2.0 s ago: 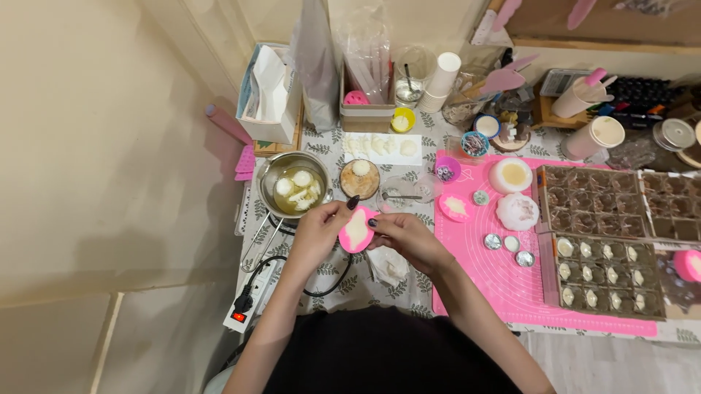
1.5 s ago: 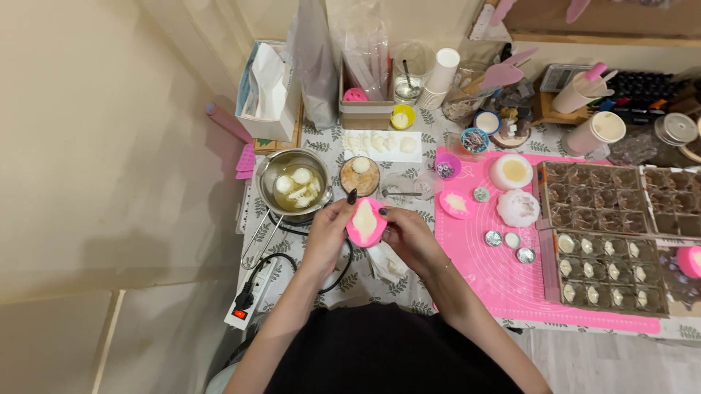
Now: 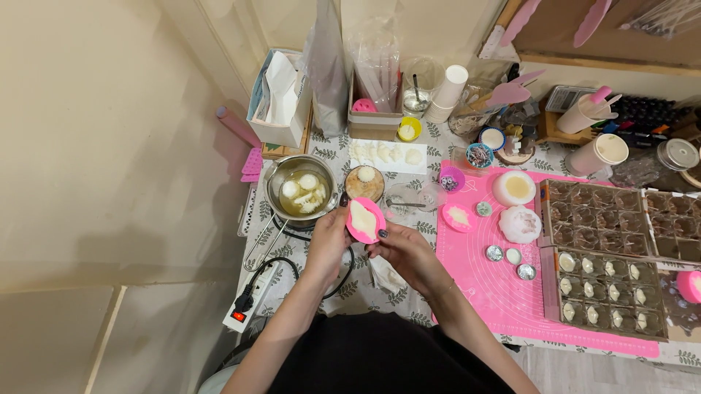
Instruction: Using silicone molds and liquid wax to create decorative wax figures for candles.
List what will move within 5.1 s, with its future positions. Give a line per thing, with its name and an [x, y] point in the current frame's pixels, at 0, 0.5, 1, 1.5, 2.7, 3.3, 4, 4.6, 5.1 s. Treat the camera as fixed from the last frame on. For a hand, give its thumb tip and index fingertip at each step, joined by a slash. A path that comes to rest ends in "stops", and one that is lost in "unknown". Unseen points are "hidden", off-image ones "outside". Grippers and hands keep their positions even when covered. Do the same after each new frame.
pink oval silicone mold: [365, 221] [369, 226] [370, 221] [376, 212] [402, 236] [390, 259] stops
white wax figure: [364, 219] [362, 223] [363, 218] [373, 223] [356, 197] [353, 203] [367, 205] [379, 202] [405, 200]
left hand: [345, 209]/[360, 213] [352, 209]/[370, 221] [345, 208]/[361, 212] [364, 214]/[352, 195] [352, 220]/[347, 194] [346, 213]/[348, 199] [360, 217]/[360, 201] [371, 215]/[372, 200] [366, 210]/[366, 201]
right hand: [384, 233]/[368, 231] [378, 240]/[366, 236] [379, 238]/[369, 231] [382, 233]/[378, 222] [413, 241]/[406, 243] [399, 259]/[395, 255] [398, 215]/[388, 200] [396, 213]/[389, 199] [414, 203]/[406, 200]

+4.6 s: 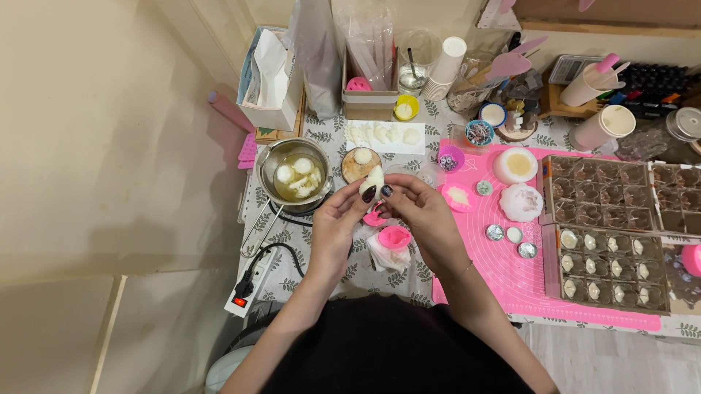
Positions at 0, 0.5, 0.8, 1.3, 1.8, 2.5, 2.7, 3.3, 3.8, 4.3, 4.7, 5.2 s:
pink oval silicone mold: [394, 238] [394, 238] [394, 238] [394, 238] [394, 238] [394, 238] [394, 238] [389, 233] [401, 221] [406, 218] [391, 215] [392, 204]
white wax figure: [372, 184] [401, 180] [416, 187] [421, 158] [399, 151] [382, 150] stops
crumpled white tissue: [388, 253] [388, 253] [388, 253] [388, 253] [388, 253] [388, 253] [388, 253] [388, 253] [384, 246] [380, 246] [371, 257] [369, 255]
left hand: [366, 197]/[367, 181] [360, 193]/[361, 182] [351, 182]/[355, 172] [333, 171]/[344, 164] [336, 168]/[343, 160] [333, 170]/[338, 162] [325, 182]/[338, 196] [357, 209]/[362, 197] [374, 260]/[370, 236] [366, 246]/[363, 241] [355, 260]/[353, 249] [355, 250]/[348, 233]
right hand: [392, 194]/[384, 180] [411, 182]/[403, 180] [429, 187]/[421, 183] [427, 156]/[419, 153] [400, 145]/[406, 144] [391, 153]/[390, 140] [434, 150]/[438, 138] [396, 235]/[403, 226] [411, 225]/[418, 221] [416, 224]/[421, 222] [399, 223]/[400, 221] [412, 241]/[416, 238]

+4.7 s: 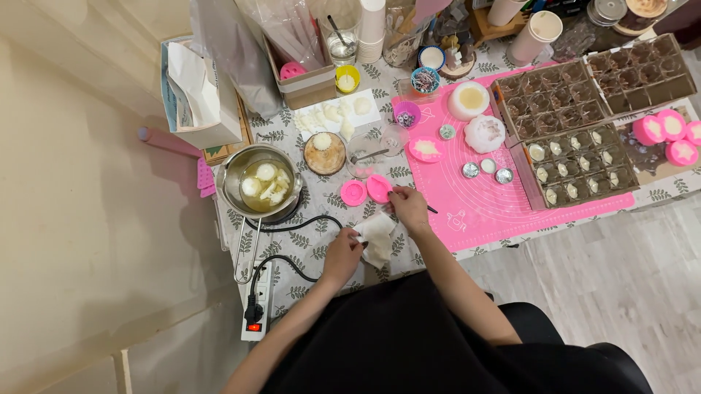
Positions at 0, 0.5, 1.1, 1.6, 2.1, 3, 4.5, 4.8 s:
pink oval silicone mold: [380, 188] [407, 182] stops
crumpled white tissue: [376, 236] [373, 235] [387, 233] [398, 231] stops
pink oval mold filled with wax: [648, 130] [648, 130] [648, 130] [657, 114] outside [491, 136] [278, 186] [276, 180]
left hand: [360, 244]/[355, 235] [358, 236]/[344, 221] [428, 182]/[417, 163] [551, 135]/[538, 112] [571, 132]/[563, 113] [479, 151]/[464, 134] [261, 198]/[270, 182] [262, 191]/[270, 178]
right hand: [390, 194]/[390, 192] [409, 207]/[411, 202] [630, 181]/[643, 181] [637, 123]/[671, 117] outside [513, 151]/[509, 130] [438, 184]/[442, 178] [456, 171]/[463, 161]

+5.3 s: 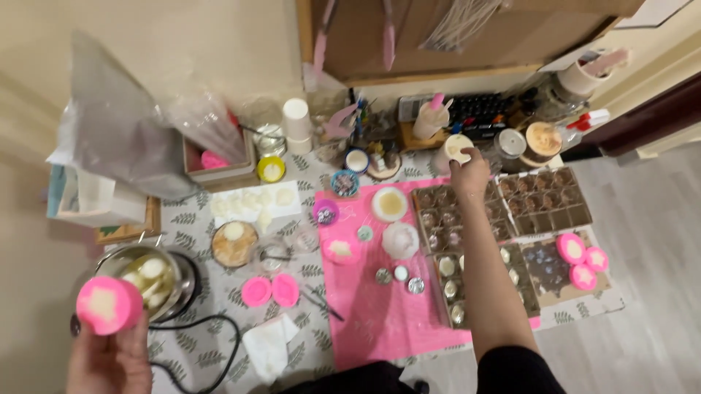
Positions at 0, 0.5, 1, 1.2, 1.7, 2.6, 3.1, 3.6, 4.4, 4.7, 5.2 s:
pink oval mold filled with wax: [108, 304] [127, 317] [103, 327] [99, 345] [86, 348] [97, 341] [99, 340] [100, 338] [111, 338] stops
thin metal craft knife: hidden hidden [305, 241] [199, 301] [134, 318] [134, 311] [133, 308] [147, 304] [149, 302] [145, 305] [143, 304]
left hand: [82, 317]/[103, 295] [103, 335]/[122, 310] [68, 353]/[100, 325] [63, 368]/[100, 347] [50, 365]/[92, 353] [62, 351]/[101, 340] [62, 350]/[102, 340] [64, 347]/[105, 337] [74, 343]/[114, 337] stops
right hand: [454, 162]/[465, 150] [447, 132]/[447, 128] [318, 266]/[309, 254] [220, 304]/[206, 300] [148, 320]/[138, 311] [153, 310]/[142, 304] [152, 306]/[140, 300] [165, 305]/[155, 299] [165, 302]/[158, 297] [164, 302]/[153, 298] [164, 299]/[151, 296]

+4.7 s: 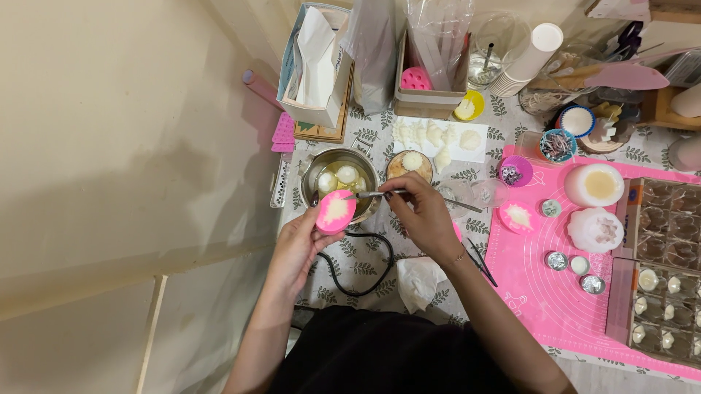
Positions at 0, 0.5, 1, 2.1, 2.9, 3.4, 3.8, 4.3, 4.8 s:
pink oval mold filled with wax: [336, 211] [336, 210] [342, 209] [337, 192] [331, 187] [313, 195] [316, 204] stops
thin metal craft knife: [375, 194] [372, 192] [375, 189] [369, 187] [364, 192] [348, 199] stops
left hand: [314, 205]/[334, 210] [314, 205]/[336, 210] [320, 203]/[342, 210] [319, 201]/[328, 184] [338, 203]/[324, 175] [323, 214]/[302, 184] [327, 222]/[306, 191] [325, 221]/[303, 192] [328, 218]/[309, 190]
right hand: [392, 198]/[383, 190] [390, 195]/[381, 188] [388, 193]/[383, 187] [378, 200]/[370, 193] [370, 197]/[362, 173] [359, 208]/[340, 189] [358, 208]/[341, 180] [355, 210]/[338, 186] [357, 204]/[343, 186]

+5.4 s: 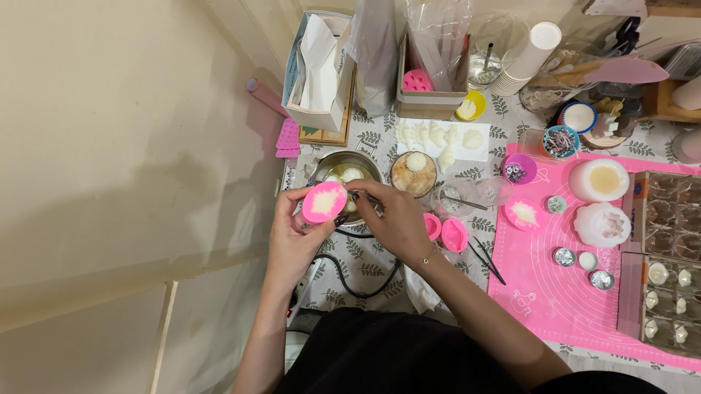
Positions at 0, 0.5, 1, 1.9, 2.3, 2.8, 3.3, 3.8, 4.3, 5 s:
pink oval mold filled with wax: [324, 202] [326, 204] [313, 201] [302, 197] [321, 193] [327, 192] [323, 195] [327, 199] [326, 202] [298, 194]
thin metal craft knife: [355, 192] [355, 192] [357, 190] [371, 189] [358, 192] [354, 194] [349, 193] [348, 194] [350, 195] [358, 199]
left hand: [333, 220]/[315, 191] [334, 222]/[318, 190] [322, 219]/[305, 190] [281, 202]/[306, 190] [298, 195]/[329, 189] [314, 206]/[327, 186] [310, 207]/[324, 188] [306, 205]/[328, 197] [306, 207]/[329, 199] [284, 200]/[300, 183]
right hand: [358, 199]/[348, 185] [359, 198]/[347, 183] [366, 196]/[361, 178] [374, 201]/[376, 191] [368, 204]/[359, 174] [363, 205]/[351, 176] [359, 206]/[346, 180] [358, 203]/[345, 175] [359, 203]/[343, 182] [356, 203]/[361, 197]

